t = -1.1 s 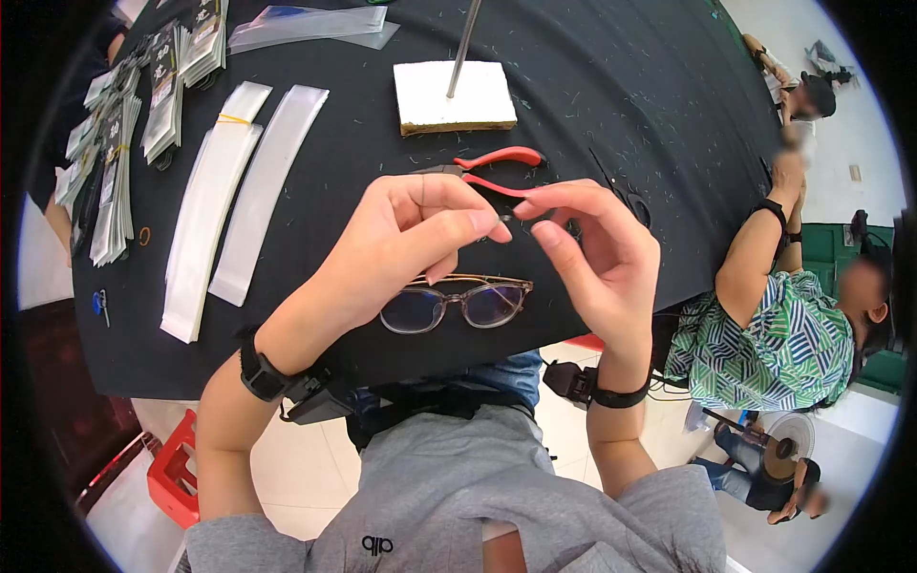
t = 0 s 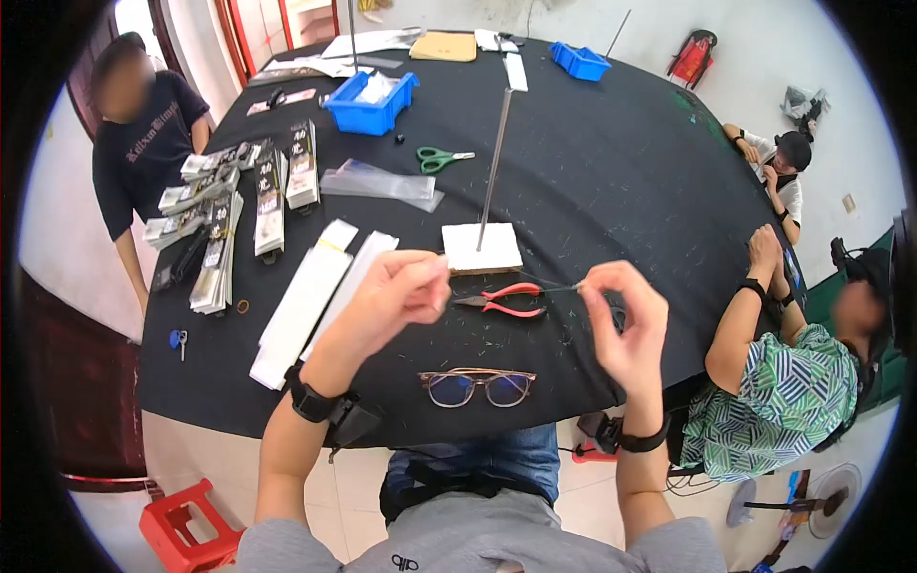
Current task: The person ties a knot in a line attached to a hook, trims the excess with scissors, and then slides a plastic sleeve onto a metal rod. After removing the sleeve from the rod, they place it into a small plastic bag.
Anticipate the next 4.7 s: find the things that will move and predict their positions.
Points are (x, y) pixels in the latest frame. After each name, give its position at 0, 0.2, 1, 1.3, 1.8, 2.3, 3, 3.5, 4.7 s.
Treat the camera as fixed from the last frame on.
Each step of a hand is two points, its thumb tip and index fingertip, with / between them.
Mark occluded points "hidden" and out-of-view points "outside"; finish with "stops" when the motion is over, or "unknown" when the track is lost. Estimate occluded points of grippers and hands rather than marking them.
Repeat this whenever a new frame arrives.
thin green fishing line with hook: (527, 279) (542, 209) (450, 110) (449, 114) (475, 149) (486, 151) stops
clear plastic sleeve: (358, 275) (358, 275) (358, 275) (358, 275) (358, 275) hidden hidden (369, 287) (611, 202)
left hand: (441, 257)/(424, 302) (417, 207)/(431, 232) (377, 167)/(385, 167) (394, 172)/(398, 174) (445, 200)/(445, 202) (448, 208)/(447, 206) (443, 210)/(444, 203) (443, 207)/(444, 202) (446, 201)/(451, 203)
right hand: (590, 291)/(592, 286) (619, 215)/(621, 212) (520, 82)/(517, 85) (519, 86)/(519, 89) (507, 87)/(517, 89) (384, 285)/(396, 261) (369, 254)/(371, 236) (399, 250)/(397, 245) (592, 214)/(581, 216)

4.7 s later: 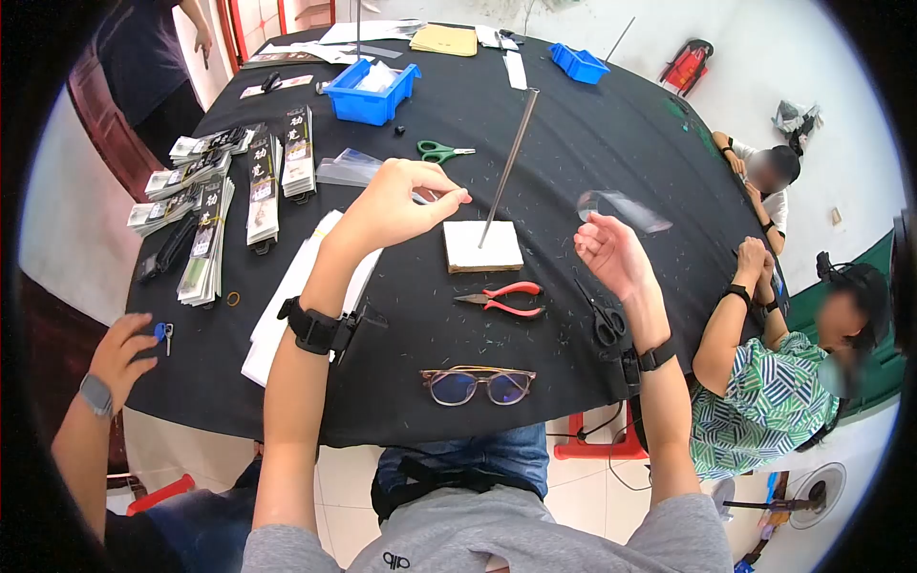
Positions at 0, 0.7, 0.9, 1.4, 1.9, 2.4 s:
clear plastic sleeve: (619, 208) (599, 123) (586, 90) (577, 57) (565, 55) (548, 66)
right hand: (596, 218)/(586, 219) (605, 126)/(586, 117) (604, 92)/(587, 82) (579, 56)/(567, 47) (562, 54)/(559, 47) (540, 92)/(541, 79)

